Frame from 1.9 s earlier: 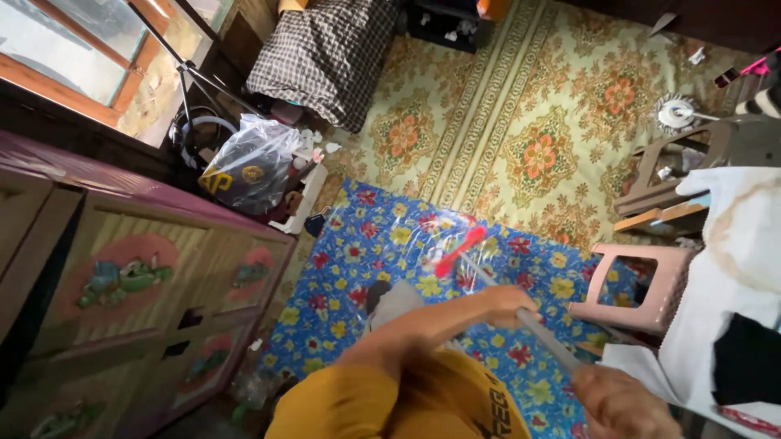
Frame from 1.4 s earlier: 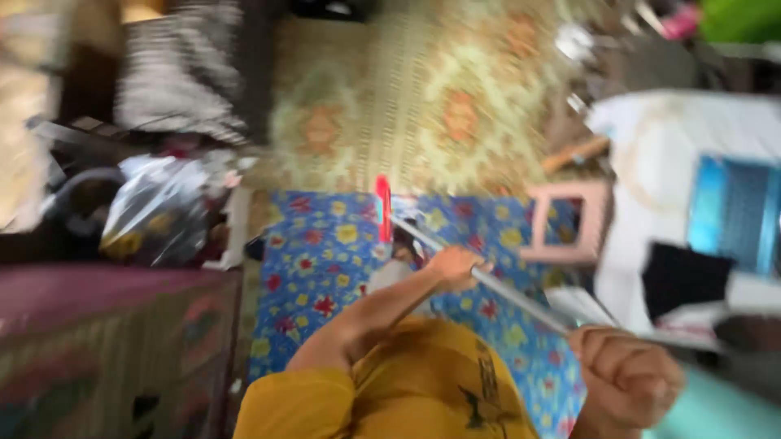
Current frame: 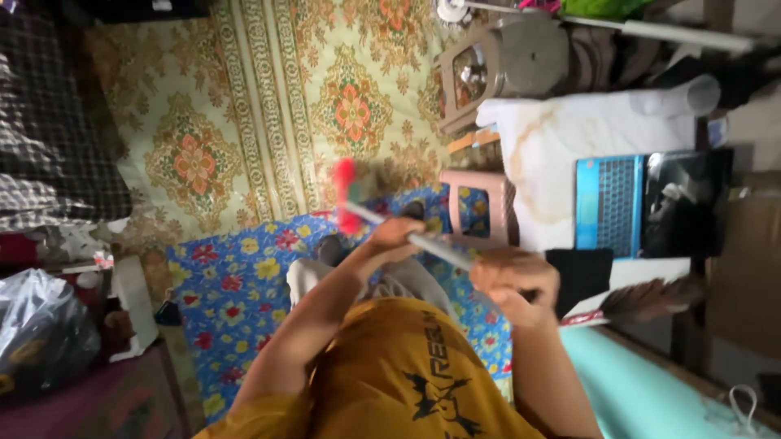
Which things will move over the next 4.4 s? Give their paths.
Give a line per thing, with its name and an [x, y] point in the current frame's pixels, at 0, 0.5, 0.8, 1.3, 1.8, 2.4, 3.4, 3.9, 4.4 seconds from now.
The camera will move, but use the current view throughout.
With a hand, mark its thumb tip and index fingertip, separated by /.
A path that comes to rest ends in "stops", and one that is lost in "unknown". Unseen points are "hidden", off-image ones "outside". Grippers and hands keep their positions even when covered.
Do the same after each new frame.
red floor brush with long grey handle: [422, 241] [526, 186] [512, 153] [502, 87] outside outside outside outside outside
left hand: [432, 240]/[416, 242] [505, 196]/[503, 187] [495, 165]/[487, 160] [483, 111]/[488, 101] [405, 41]/[408, 40] outside outside outside/[199, 8] outside
right hand: [488, 292]/[494, 301] [711, 199]/[696, 223] [626, 183]/[611, 187] [666, 85]/[647, 86] outside outside outside outside outside

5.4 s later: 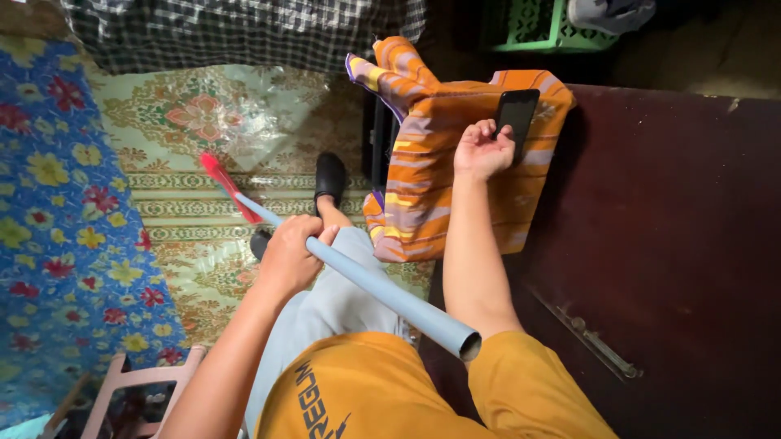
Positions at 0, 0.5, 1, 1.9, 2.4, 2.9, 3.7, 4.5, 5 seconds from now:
red floor brush with long grey handle: [327, 254] [333, 253] [349, 242] [357, 245] [334, 336] outside outside [242, 430] outside
black smartphone: [516, 121] [519, 121] [494, 125] [505, 131] [505, 131] [505, 131] [505, 131] hidden hidden
left hand: [337, 231]/[315, 244] [344, 228]/[322, 239] [362, 226]/[339, 236] [369, 232]/[355, 240] [367, 250]/[353, 257] [293, 379]/[299, 375] [316, 421]/[320, 414] [257, 357]/[255, 357] [164, 361]/[171, 360]
right hand: [502, 134]/[505, 133] [509, 128]/[508, 125] [513, 144]/[512, 152] [560, 167]/[537, 165] outside outside outside outside outside

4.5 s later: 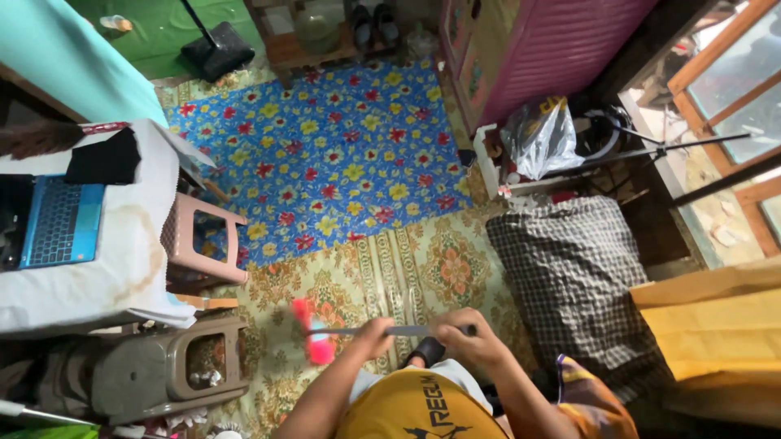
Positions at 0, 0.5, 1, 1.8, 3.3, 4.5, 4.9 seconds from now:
red floor brush with long grey handle: [395, 330] [493, 272] [401, 279] [387, 203] [381, 135] [399, 102] [322, 103]
left hand: [393, 333]/[392, 331] [499, 280]/[482, 282] [410, 287]/[403, 294] [402, 230]/[400, 231] [411, 164]/[405, 170] [417, 132]/[406, 139] [343, 129]/[338, 137]
right hand: [439, 333]/[446, 342] [541, 285]/[547, 296] [459, 265]/[463, 280] [409, 173]/[421, 188] [373, 99]/[387, 113] [403, 67]/[408, 73] [337, 64]/[346, 78]

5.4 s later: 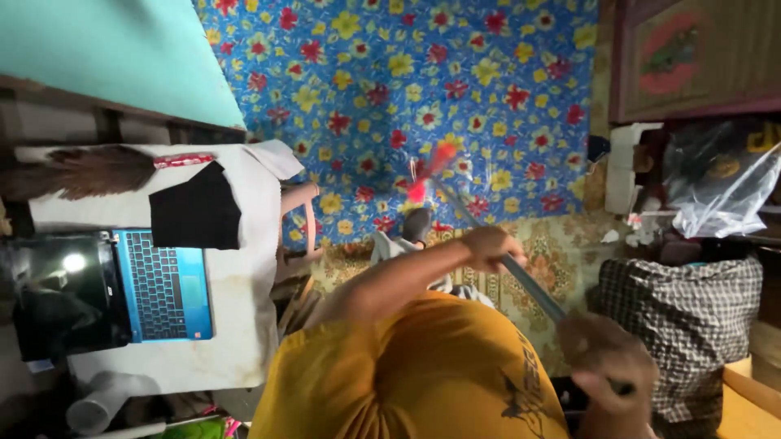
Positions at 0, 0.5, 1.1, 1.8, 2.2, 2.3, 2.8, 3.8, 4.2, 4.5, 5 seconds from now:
red floor brush with long grey handle: [510, 263] [463, 272] [460, 350] [436, 243] [419, 169] [422, 157] [546, 232] [667, 208] [658, 79] [606, 96] [511, 133]
left hand: [507, 265]/[500, 262] [463, 260]/[455, 255] [453, 323]/[452, 319] [438, 250]/[430, 246] [417, 185]/[409, 182] [423, 170]/[414, 169] [515, 243]/[504, 233] [590, 228]/[590, 221] [598, 99]/[589, 90] [558, 103]/[554, 97] [469, 132]/[472, 130]
right hand: [577, 375]/[579, 370] [532, 372]/[525, 375] outside [412, 327]/[426, 353] [429, 230]/[430, 257] [439, 225]/[438, 250] [575, 279]/[592, 304] outside/[761, 253] [729, 118]/[709, 111] [639, 149]/[630, 138] [461, 163]/[430, 145]

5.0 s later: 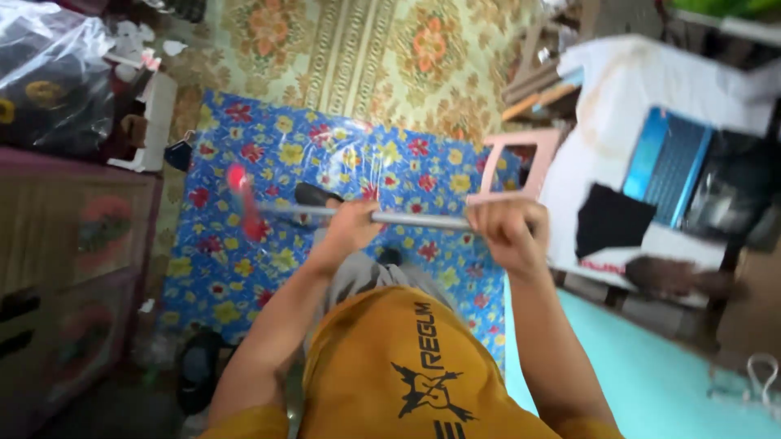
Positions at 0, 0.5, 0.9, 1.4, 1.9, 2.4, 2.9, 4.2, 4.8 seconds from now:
red floor brush with long grey handle: [381, 217] [499, 321] [385, 269] [411, 298] [370, 256] [323, 191] [395, 225] [518, 263] [394, 164]
left hand: [388, 223]/[381, 223] [493, 304]/[475, 301] [376, 262]/[372, 261] [426, 295]/[419, 292] [368, 254]/[374, 253] [332, 208]/[324, 210] [418, 235]/[403, 230] [501, 256]/[494, 250] [396, 175]/[401, 173]
right hand: [511, 221]/[511, 239] outside [461, 323]/[464, 335] [496, 432]/[506, 438] [423, 302]/[421, 303] [502, 212]/[506, 216] [556, 238]/[554, 238] [634, 345]/[635, 340] [470, 175]/[468, 191]

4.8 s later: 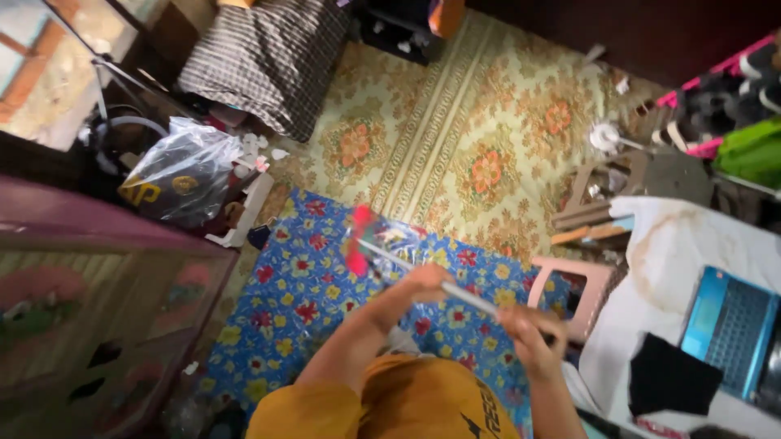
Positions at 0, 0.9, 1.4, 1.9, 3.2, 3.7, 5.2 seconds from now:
red floor brush with long grey handle: [451, 290] [467, 282] [536, 271] [585, 260] [577, 150] [633, 111] [701, 50]
left hand: [449, 294]/[454, 292] [460, 299]/[464, 299] [530, 285]/[523, 289] [547, 278]/[554, 274] [538, 180]/[545, 181] [612, 160]/[608, 160] [652, 89]/[647, 89]
right hand: [525, 325]/[521, 337] [510, 330]/[519, 345] [668, 338]/[646, 360] [693, 285]/[681, 295] [699, 143]/[686, 162] [695, 62]/[705, 69] outside

